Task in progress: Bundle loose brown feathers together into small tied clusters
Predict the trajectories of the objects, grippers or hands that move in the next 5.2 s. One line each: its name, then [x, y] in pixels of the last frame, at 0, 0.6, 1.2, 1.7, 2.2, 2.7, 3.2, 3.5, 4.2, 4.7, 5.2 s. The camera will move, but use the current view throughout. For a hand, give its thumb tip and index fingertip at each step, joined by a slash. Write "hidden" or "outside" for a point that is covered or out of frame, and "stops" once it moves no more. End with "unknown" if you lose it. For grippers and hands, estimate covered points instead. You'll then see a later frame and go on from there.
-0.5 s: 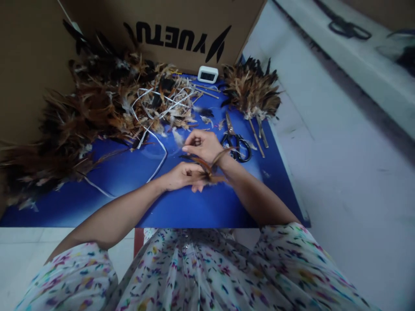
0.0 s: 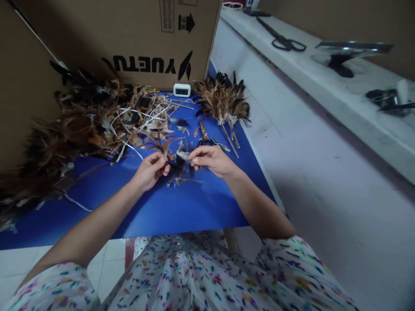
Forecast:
small brown feather bundle: [163, 150] [184, 153] [185, 156] [190, 158] [191, 158] [190, 158] [191, 157] [190, 156] [154, 134] [154, 135] [158, 135]
brown feather with pale fluffy base: [184, 156] [193, 162] hidden hidden hidden hidden hidden hidden hidden hidden hidden
left hand: [168, 159]/[164, 162] [188, 163]/[181, 164] [187, 163]/[182, 166] [190, 168]/[188, 170] [191, 168]/[187, 172] [191, 168]/[186, 171] [191, 168]/[186, 170] [191, 168]/[186, 170] [161, 143]/[157, 148] [160, 144]/[159, 148] [164, 144]/[162, 149]
right hand: [191, 162]/[189, 159] [200, 162]/[197, 160] [190, 164]/[191, 156] [190, 161]/[192, 162] [189, 163]/[194, 165] [190, 164]/[192, 166] [189, 163]/[190, 166] [188, 163]/[189, 165] [195, 150]/[192, 150] [181, 130]/[182, 130] [185, 134]/[189, 130]

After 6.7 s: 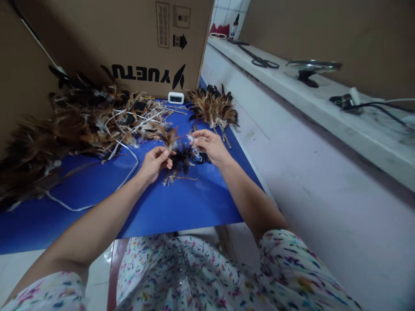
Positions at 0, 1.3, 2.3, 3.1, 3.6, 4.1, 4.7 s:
small brown feather bundle: [169, 140] [176, 147] [177, 147] [177, 146] [177, 146] [177, 146] [173, 142]
left hand: [173, 152]/[167, 155] [177, 155]/[171, 160] [173, 157]/[172, 162] [173, 157]/[172, 162] [173, 157]/[172, 162] [172, 158]/[172, 162] [174, 153]/[168, 157]
right hand: [192, 141]/[193, 136] [179, 153]/[179, 150] [178, 153]/[176, 151] [177, 153]/[177, 151] [176, 153]/[177, 152] [175, 154]/[175, 154] [200, 132]/[196, 136]

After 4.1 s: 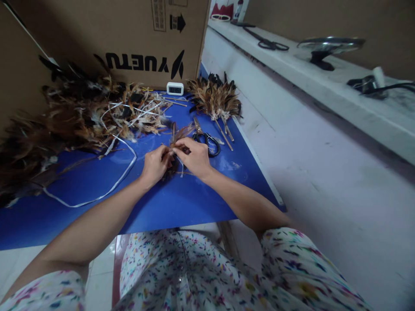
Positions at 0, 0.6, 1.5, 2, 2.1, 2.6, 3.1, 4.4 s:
small brown feather bundle: [176, 139] [171, 135] [152, 126] stops
left hand: [171, 152]/[171, 157] [172, 147]/[166, 152] [155, 136]/[148, 141] stops
right hand: [174, 148]/[173, 148] [199, 123]/[196, 128] [194, 148]/[189, 148] [181, 158]/[182, 162] [181, 155]/[183, 160] [199, 136]/[201, 142] [218, 139]/[217, 139] [209, 153]/[211, 155]

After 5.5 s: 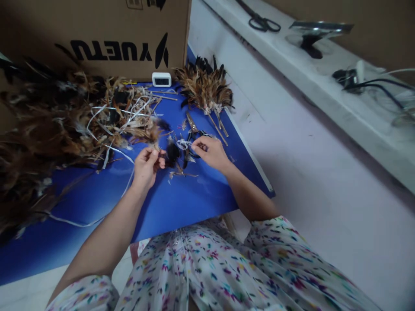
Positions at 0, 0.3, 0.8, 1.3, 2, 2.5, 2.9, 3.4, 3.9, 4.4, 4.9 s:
small brown feather bundle: [153, 138] [163, 144] [166, 146] [166, 147] [156, 142] [153, 141] [150, 138] [153, 138] [153, 137] [159, 138] [169, 146]
short white string: [185, 146] [175, 157] [175, 160] [177, 158] [189, 144] [197, 141] [214, 133] [206, 138] [207, 141] stops
left hand: [160, 151]/[155, 153] [169, 156]/[164, 159] [172, 155]/[166, 159] [172, 154]/[165, 158] [164, 149]/[156, 155] [162, 149]/[155, 155] [159, 147]/[153, 153] [161, 150]/[155, 155] [161, 152]/[155, 155] [165, 153]/[158, 156] [173, 159]/[167, 161]
right hand: [193, 147]/[193, 150] [183, 157]/[182, 160] [180, 160]/[180, 162] [185, 155]/[186, 158] [219, 124]/[217, 134] [243, 120]/[241, 126] [256, 115]/[247, 123] [222, 131]/[219, 129] [218, 145]/[218, 148] [216, 146]/[217, 146] [193, 153]/[193, 152]

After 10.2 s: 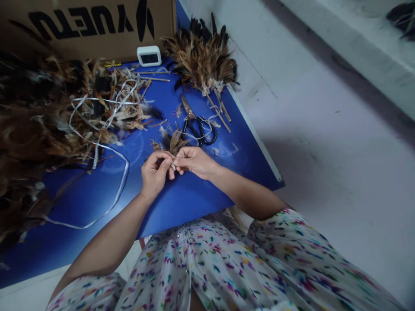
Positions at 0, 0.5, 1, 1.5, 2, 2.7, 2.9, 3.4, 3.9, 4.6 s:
left hand: [171, 158]/[170, 159] [171, 156]/[169, 158] [172, 155]/[169, 159] [173, 157]/[170, 159] [175, 156]/[171, 160] [175, 158]/[168, 157] [176, 159]/[169, 158] [177, 161]/[169, 156] [177, 162]/[176, 152] [175, 160]/[172, 160]
right hand: [170, 165]/[178, 162] [168, 161]/[179, 160] [170, 161]/[175, 164] [172, 161]/[175, 165] [173, 162]/[174, 165] [177, 158]/[178, 160] [177, 158]/[177, 159] [174, 161]/[176, 154] stops

